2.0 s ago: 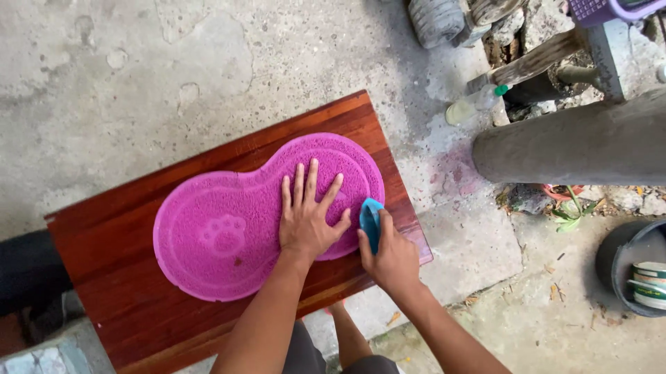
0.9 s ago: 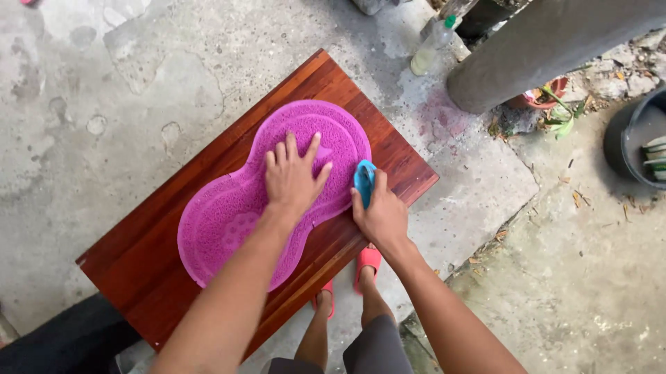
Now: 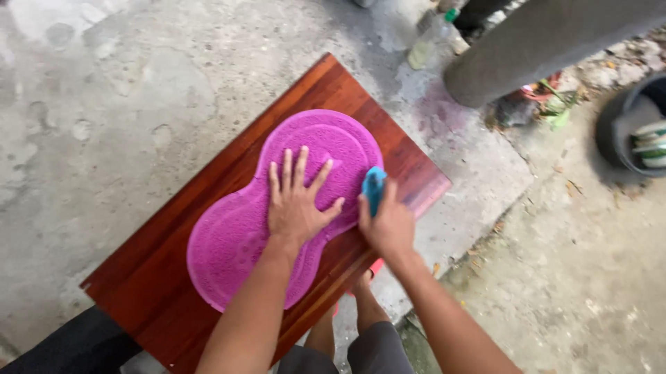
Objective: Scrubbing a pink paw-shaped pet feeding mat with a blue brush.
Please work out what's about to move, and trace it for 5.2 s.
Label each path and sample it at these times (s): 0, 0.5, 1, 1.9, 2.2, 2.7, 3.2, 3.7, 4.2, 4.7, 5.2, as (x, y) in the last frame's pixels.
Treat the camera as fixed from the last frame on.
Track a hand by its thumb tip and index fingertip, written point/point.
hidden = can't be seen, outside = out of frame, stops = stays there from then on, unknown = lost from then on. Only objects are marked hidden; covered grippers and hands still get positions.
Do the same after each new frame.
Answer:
pink pet feeding mat: (284, 211) (283, 213) (310, 215) (302, 218) (301, 218) (297, 216) (298, 214) stops
blue scrub brush: (374, 190) (367, 125) (373, 180) (362, 161) (337, 137) (341, 149) (348, 173) (322, 106) (342, 140) (337, 140) (343, 187)
left hand: (341, 200)/(331, 157) (338, 197)/(325, 156) (343, 167)/(298, 143) (342, 197)/(335, 154) (333, 185)/(316, 147) (328, 183)/(311, 145) (329, 181)/(312, 145) (327, 181)/(311, 145) (327, 179)/(311, 143) (323, 177)/(310, 142) (318, 174)/(306, 138)
right hand: (359, 199)/(382, 182) (357, 134)/(381, 118) (360, 187)/(385, 167) (350, 169)/(372, 145) (328, 149)/(346, 125) (331, 157)/(351, 130) (338, 183)/(357, 155) (315, 115)/(332, 94) (331, 147)/(351, 128) (327, 150)/(346, 126) (338, 208)/(355, 173)

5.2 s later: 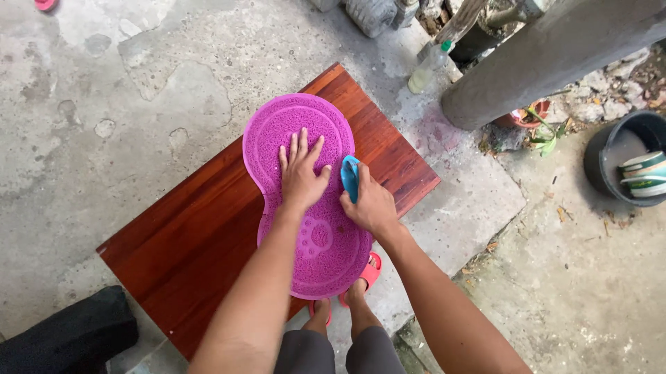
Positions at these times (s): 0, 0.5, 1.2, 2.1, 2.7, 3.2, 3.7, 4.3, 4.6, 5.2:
pink pet feeding mat: (307, 197) (315, 208) (312, 206) (293, 204) (286, 224) (278, 226) (276, 223) (277, 219) (278, 221) (282, 223)
blue scrub brush: (351, 178) (365, 186) (355, 194) (351, 201) (380, 226) (368, 187) (370, 176) (368, 161) (377, 211) (374, 216)
left hand: (329, 166)/(322, 135) (344, 239)/(329, 202) (343, 238)/(328, 199) (336, 221)/(307, 190) (351, 212)/(323, 193) (357, 222)/(343, 186) (357, 221)/(343, 185) (356, 218)/(342, 182) (356, 218)/(342, 183) (356, 209)/(338, 178)
right hand: (345, 196)/(362, 166) (357, 200)/(375, 169) (349, 204)/(363, 177) (346, 213)/(357, 184) (372, 240)/(388, 210) (362, 198)/(376, 173) (362, 185)/(379, 164) (360, 168)/(377, 149) (368, 215)/(384, 190) (367, 229)/(382, 202)

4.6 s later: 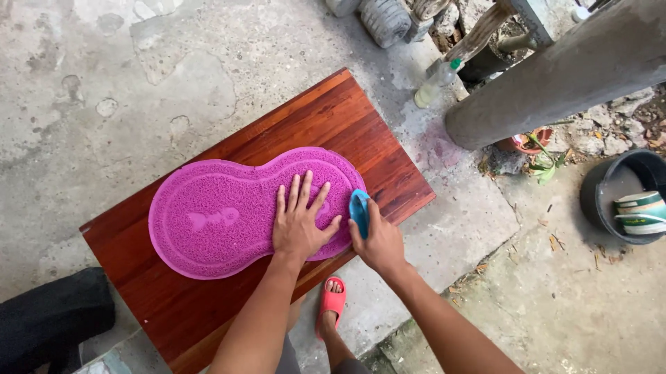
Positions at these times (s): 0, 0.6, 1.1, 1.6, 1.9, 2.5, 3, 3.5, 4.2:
pink pet feeding mat: (257, 212) (262, 214) (270, 216) (271, 219) (281, 213) (280, 209) (284, 209) (281, 209) (285, 227)
blue scrub brush: (360, 213) (357, 218) (350, 223) (343, 227) (357, 205) (343, 207) (316, 247) (308, 236) (326, 234)
left hand: (338, 218)/(328, 180) (339, 208)/(324, 175) (318, 234)/(307, 197) (321, 232)/(306, 196) (295, 245)/(280, 215) (291, 254)/(277, 222) (293, 255)/(279, 222) (289, 254)/(274, 222) (276, 280)/(256, 242)
right hand: (351, 216)/(370, 192) (348, 230)/(366, 204) (347, 232)/(364, 206) (342, 250)/(344, 216) (350, 221)/(358, 191) (343, 219)/(353, 190) (325, 263)/(313, 232) (310, 255)/(307, 225) (335, 260)/(330, 218)

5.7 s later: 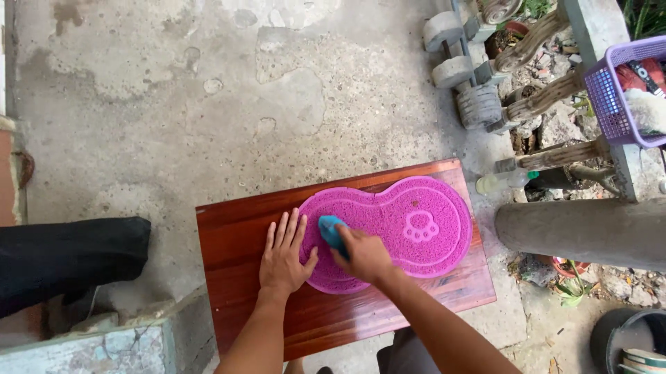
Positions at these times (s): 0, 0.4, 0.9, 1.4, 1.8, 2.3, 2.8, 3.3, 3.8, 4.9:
blue scrub brush: (334, 235) (372, 207) (393, 212) (386, 225) (377, 227) (384, 199) (356, 205) (349, 235) (354, 248) (365, 212)
right hand: (333, 251)/(339, 226) (368, 221)/(380, 202) (391, 223)/(407, 206) (385, 243)/(392, 223) (375, 246)/(382, 226) (383, 212)/(394, 192) (358, 217)/(367, 198) (353, 253)/(359, 229) (358, 274)/(360, 245) (362, 228)/(372, 211)

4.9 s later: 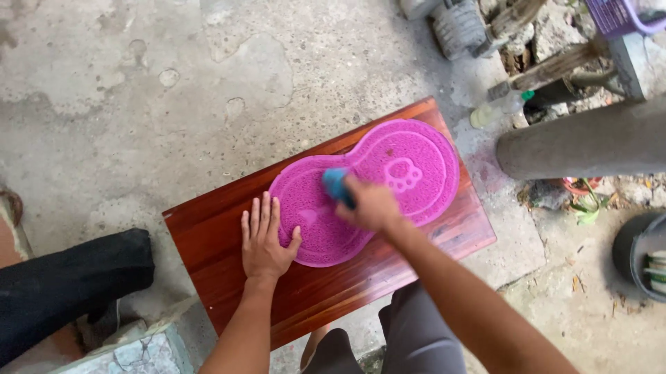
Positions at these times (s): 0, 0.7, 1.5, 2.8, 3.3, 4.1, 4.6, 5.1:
pink pet feeding mat: (362, 192) (357, 189) (357, 184) (360, 231) (369, 236) (405, 285) (420, 262) (366, 231)
blue scrub brush: (339, 188) (306, 196) (316, 232) (413, 254) (407, 269) (480, 265) (520, 230) (441, 237)
left hand: (296, 227)/(274, 196) (294, 227)/(271, 195) (290, 222)/(270, 193) (342, 329)/(328, 272) (331, 307)/(333, 295) (390, 252)/(389, 247) (355, 226)/(344, 214) (297, 283)/(283, 255)
right hand: (339, 205)/(346, 184) (307, 210)/(309, 189) (323, 246)/(325, 225) (410, 274)/(422, 243) (405, 293)/(418, 261) (465, 285)/(500, 249) (505, 249)/(539, 211) (437, 260)/(452, 217)

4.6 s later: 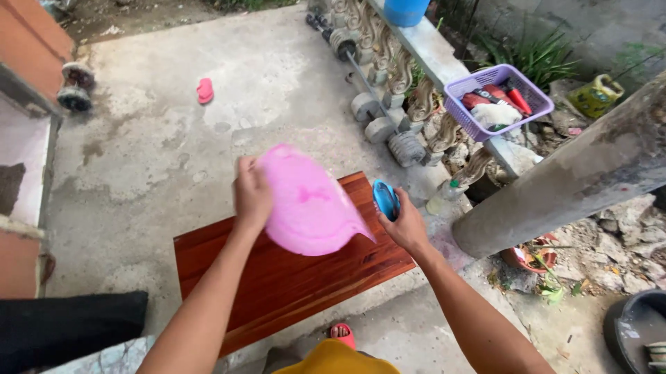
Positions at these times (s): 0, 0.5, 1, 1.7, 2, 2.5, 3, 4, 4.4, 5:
pink pet feeding mat: (307, 202) (305, 226) (303, 189) (304, 193) (304, 192) (307, 195) (307, 193) (308, 193) (308, 194) (306, 189)
blue scrub brush: (386, 201) (348, 218) (276, 208) (276, 206) (285, 202) (307, 193) (319, 196) (327, 183) (282, 214) (305, 198)
left hand: (261, 166)/(260, 165) (250, 258)/(243, 237) (264, 233)/(251, 206) (266, 236)/(255, 206) (265, 235)/(255, 206) (266, 238)/(256, 209) (266, 236)/(258, 207) (266, 234)/(258, 205) stops
right hand: (379, 214)/(396, 188) (346, 236)/(354, 205) (278, 220)/(282, 200) (275, 218)/(281, 207) (287, 208)/(296, 200) (303, 204)/(314, 195) (314, 205)/(325, 195) (322, 190)/(333, 186) (284, 222)/(292, 212) (307, 210)/(313, 193)

